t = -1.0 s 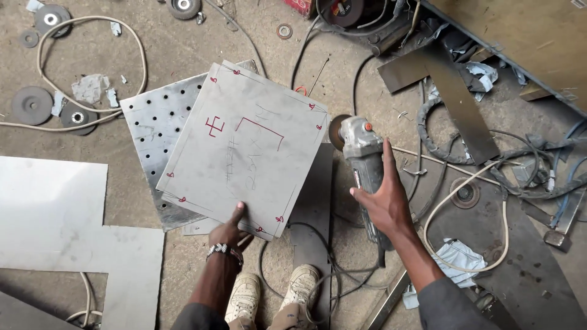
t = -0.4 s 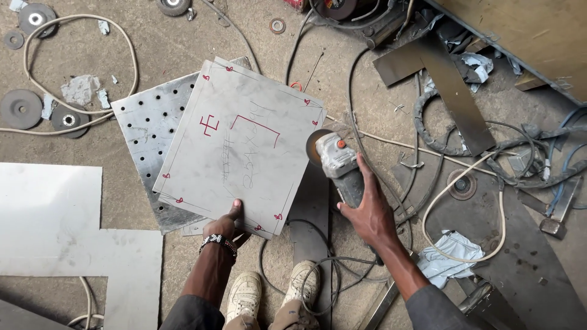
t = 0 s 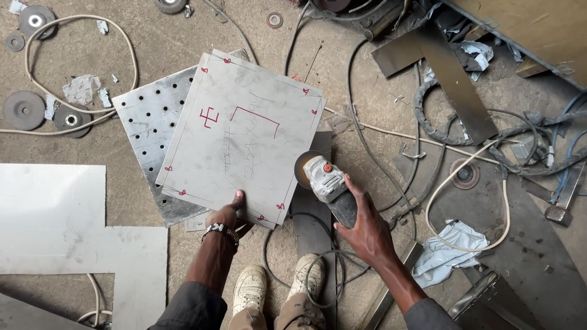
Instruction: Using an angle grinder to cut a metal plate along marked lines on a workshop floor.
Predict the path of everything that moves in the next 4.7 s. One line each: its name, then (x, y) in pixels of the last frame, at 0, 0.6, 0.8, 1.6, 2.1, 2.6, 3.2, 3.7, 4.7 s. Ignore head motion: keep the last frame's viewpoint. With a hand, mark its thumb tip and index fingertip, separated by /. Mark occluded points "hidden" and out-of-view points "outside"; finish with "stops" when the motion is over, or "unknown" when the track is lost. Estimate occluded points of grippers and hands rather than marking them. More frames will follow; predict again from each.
square metal plate with red markings: (241, 138) (240, 141) (239, 143) (226, 145) (236, 166) (237, 162) (236, 160) (237, 156) (231, 159)
grey angle grinder: (334, 192) (314, 238) (309, 254) (343, 284) (377, 238) (356, 155) (341, 209) (364, 285) (388, 257)
left hand: (243, 192)/(218, 214) (243, 191)/(238, 209) (242, 191)/(236, 209) (220, 202)/(210, 217) (176, 174)/(156, 172) (185, 175)/(161, 165) (182, 173)/(159, 165) (182, 139)/(171, 125) (192, 204)/(195, 202)
right hand: (336, 227)/(346, 177) (324, 272)/(329, 227) (322, 285)/(325, 242) (355, 321)/(356, 269) (369, 273)/(399, 226) (347, 185)/(370, 135) (348, 242)/(358, 195) (367, 321)/(376, 270) (386, 272)/(385, 244)

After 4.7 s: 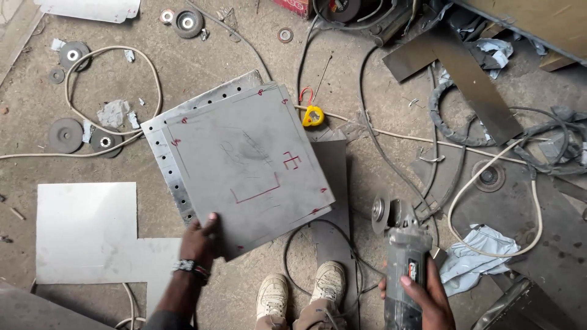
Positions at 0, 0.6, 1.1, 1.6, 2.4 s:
square metal plate with red markings: (248, 170) (215, 158) (215, 158) (215, 158) (223, 157)
grey angle grinder: (405, 261) (364, 278) (328, 276) (317, 272) (290, 207)
left hand: (214, 213)/(216, 211) (300, 323)/(298, 290) outside/(300, 320) outside/(324, 313) (183, 191)/(158, 200)
right hand: (404, 276)/(402, 248) (358, 296)/(365, 265) (317, 277)/(330, 254) (312, 284)/(306, 258) (275, 229)/(286, 213)

